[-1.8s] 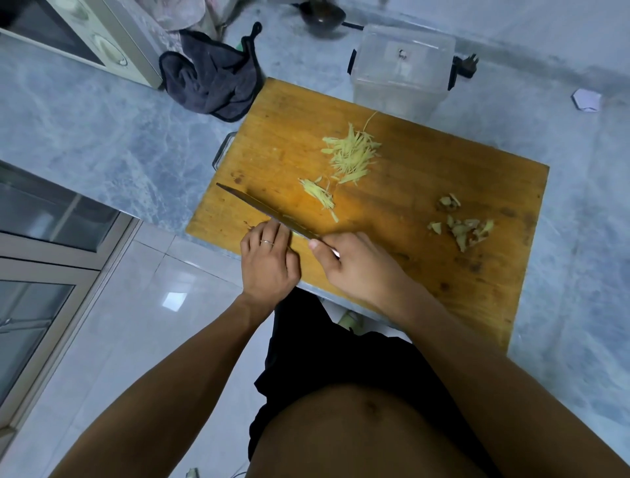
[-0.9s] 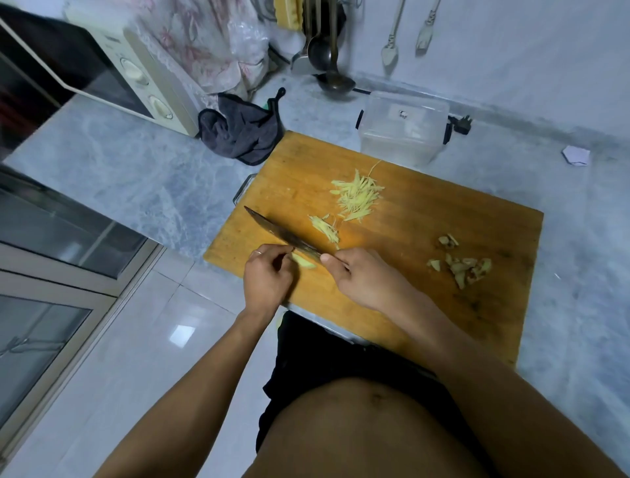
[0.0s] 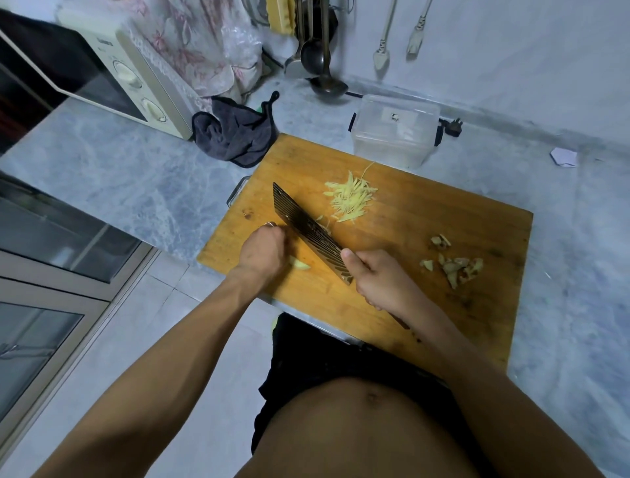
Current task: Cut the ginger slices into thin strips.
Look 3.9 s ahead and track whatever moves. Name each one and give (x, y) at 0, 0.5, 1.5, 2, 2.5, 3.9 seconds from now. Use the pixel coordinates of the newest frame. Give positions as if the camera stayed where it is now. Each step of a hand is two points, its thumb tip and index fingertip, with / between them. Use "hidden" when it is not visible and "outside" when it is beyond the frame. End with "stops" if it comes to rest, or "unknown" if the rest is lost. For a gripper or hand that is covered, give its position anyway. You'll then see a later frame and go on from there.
dark patterned kitchen cleaver: (320, 239) (331, 230) (310, 240) (290, 256) (290, 247) (286, 257)
left hand: (282, 241)/(283, 243) (279, 247)/(286, 241) (290, 250)/(291, 245) (285, 273)/(295, 262) (302, 283)/(295, 264) (309, 289)/(296, 266)
right hand: (342, 250)/(360, 277) (352, 241)/(369, 272) (333, 253)/(358, 277) (319, 270)/(350, 292) (323, 265)/(351, 289) (318, 276)/(341, 299)

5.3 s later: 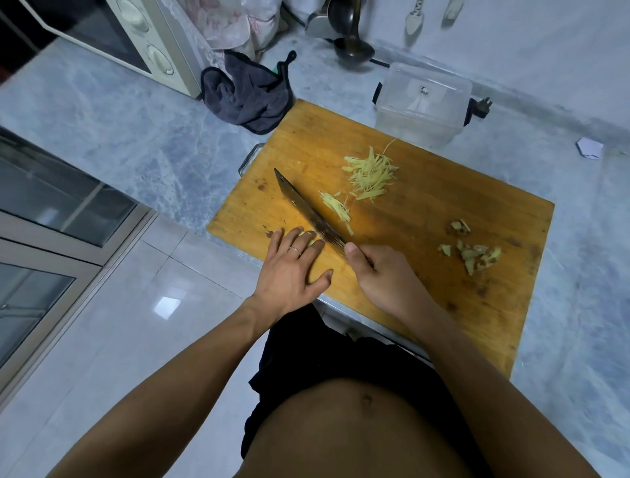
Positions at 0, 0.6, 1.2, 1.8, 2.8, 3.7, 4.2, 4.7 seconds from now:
dark patterned kitchen cleaver: (317, 219) (327, 224) (327, 223) (324, 217) (315, 216) (314, 212) (342, 204) (354, 200)
left hand: (328, 271)/(318, 242) (327, 271)/(317, 242) (326, 269)/(317, 242) (326, 267)/(317, 241) (325, 266)/(316, 242) (324, 267)/(317, 243) (301, 230)/(305, 222) (305, 216)/(313, 210)
right hand: (346, 242)/(366, 273) (348, 235)/(362, 268) (350, 239)/(364, 270) (348, 235)/(364, 266) (343, 241)/(355, 270) (339, 230)/(351, 259) (365, 217)/(390, 246) (380, 226)/(400, 256)

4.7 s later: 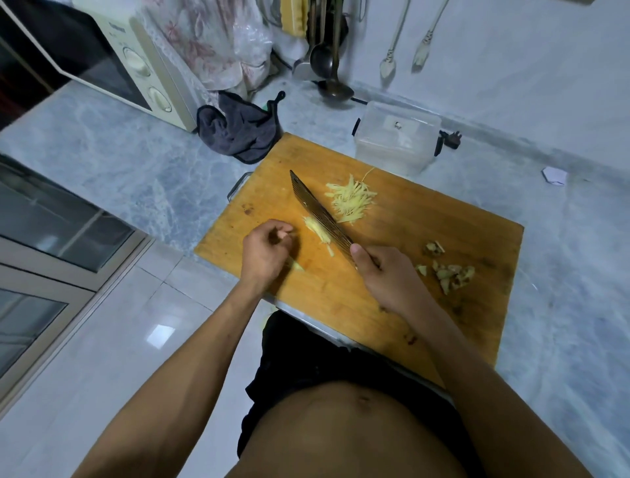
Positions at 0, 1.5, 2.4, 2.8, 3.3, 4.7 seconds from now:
dark patterned kitchen cleaver: (328, 222) (335, 216) (287, 262) (280, 266) (277, 271) (271, 247)
small stack of ginger slices: (294, 264) (294, 264) (307, 268) (308, 272) (301, 271) (292, 259)
left hand: (286, 237)/(294, 231) (283, 232)/(286, 228) (286, 284)/(289, 273) (284, 285)/(289, 272) (281, 289)/(284, 286) (282, 284)/(288, 271)
right hand: (352, 246)/(372, 274) (358, 237)/(377, 267) (310, 287)/(316, 295) (303, 298)/(312, 302) (296, 303)/(309, 307) (294, 274)/(305, 299)

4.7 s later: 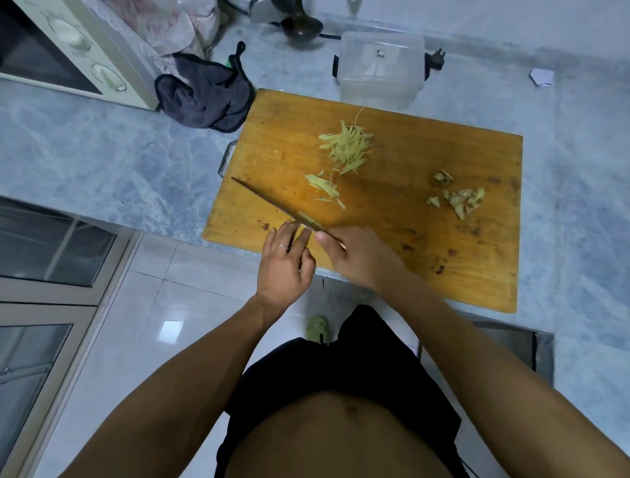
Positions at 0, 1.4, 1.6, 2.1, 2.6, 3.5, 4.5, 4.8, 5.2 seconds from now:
dark patterned kitchen cleaver: (288, 212) (291, 219) (289, 218) (289, 220) (290, 220) (287, 218) (292, 220) (296, 223) (292, 219)
right hand: (320, 233)/(335, 256) (325, 243)/(339, 261) (324, 241)/(338, 260) (319, 242)/(327, 252) (324, 240)/(338, 261) (321, 241)/(335, 260) (324, 240)/(338, 262) (328, 245)/(347, 269) (327, 242)/(347, 264)

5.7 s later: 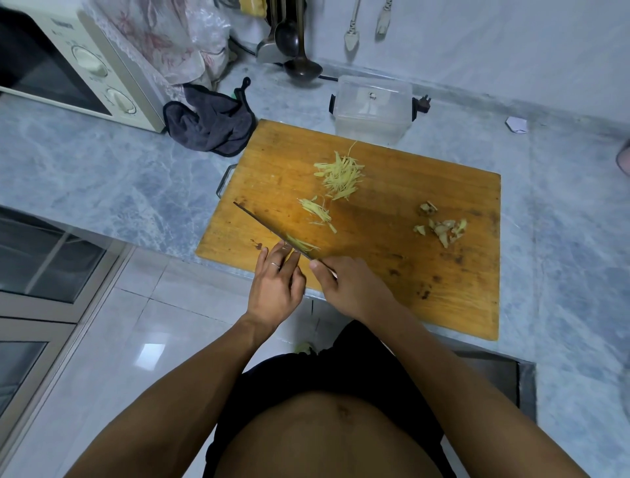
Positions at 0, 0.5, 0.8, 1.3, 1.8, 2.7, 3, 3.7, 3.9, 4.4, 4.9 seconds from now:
dark patterned kitchen cleaver: (282, 239) (280, 238) (282, 241) (282, 237) (283, 239) (284, 239) (308, 225) (332, 238) (348, 226) (361, 179) (366, 177)
small stack of ginger slices: (299, 245) (299, 244) (300, 245) (300, 244) (301, 245) (302, 246) (302, 246) (302, 246) (302, 246) (307, 244) (316, 210)
left hand: (295, 266)/(295, 255) (294, 265)/(297, 258) (294, 266)/(295, 257) (294, 266)/(296, 256) (295, 267)/(296, 257) (290, 264)/(293, 256) (256, 237)/(262, 234) (334, 197)/(338, 199) (301, 175)/(303, 177) (297, 245)/(307, 239) (302, 227)/(313, 222)
right hand: (313, 261)/(332, 284) (310, 260)/(326, 284) (312, 264)/(330, 286) (312, 259)/(331, 282) (315, 261)/(335, 283) (314, 257)/(338, 279) (343, 246)/(350, 256) (366, 272)/(368, 242) (372, 246)/(371, 218) (387, 206)/(389, 205) (390, 203)/(393, 202)

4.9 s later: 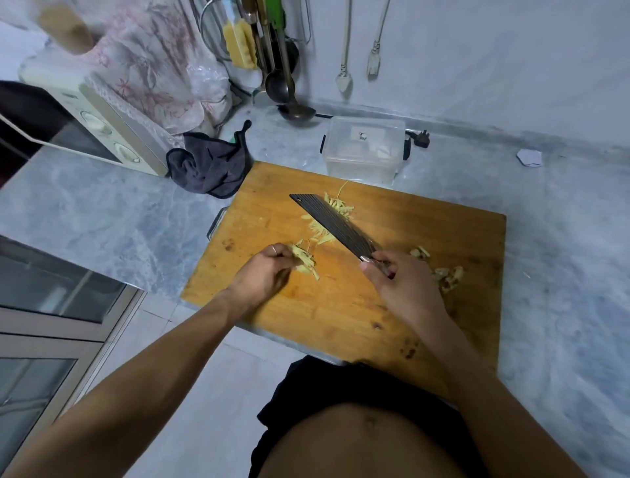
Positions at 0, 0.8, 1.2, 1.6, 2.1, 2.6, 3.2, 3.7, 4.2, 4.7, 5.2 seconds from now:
dark patterned kitchen cleaver: (341, 228) (348, 217) (362, 213) (333, 213) (350, 214) (345, 225) (359, 221) (294, 242) (297, 242) (332, 216) (329, 258)
left hand: (283, 273)/(296, 267) (319, 274)/(315, 258) (309, 237)/(317, 231) (284, 250)/(289, 247) (299, 223)/(306, 219) (271, 255)/(277, 250) (304, 230)/(310, 230) (224, 263)/(230, 259) (228, 269)/(232, 258) (258, 231)/(263, 224) (321, 234)/(321, 227)
right hand: (363, 257)/(372, 252) (377, 242)/(368, 262) (390, 236)/(378, 251) (362, 233)/(353, 252) (375, 236)/(371, 258) (371, 245)/(364, 261) (387, 242)/(376, 259) (322, 251)/(319, 270) (320, 247)/(313, 256) (363, 245)/(360, 262) (367, 298)/(366, 269)

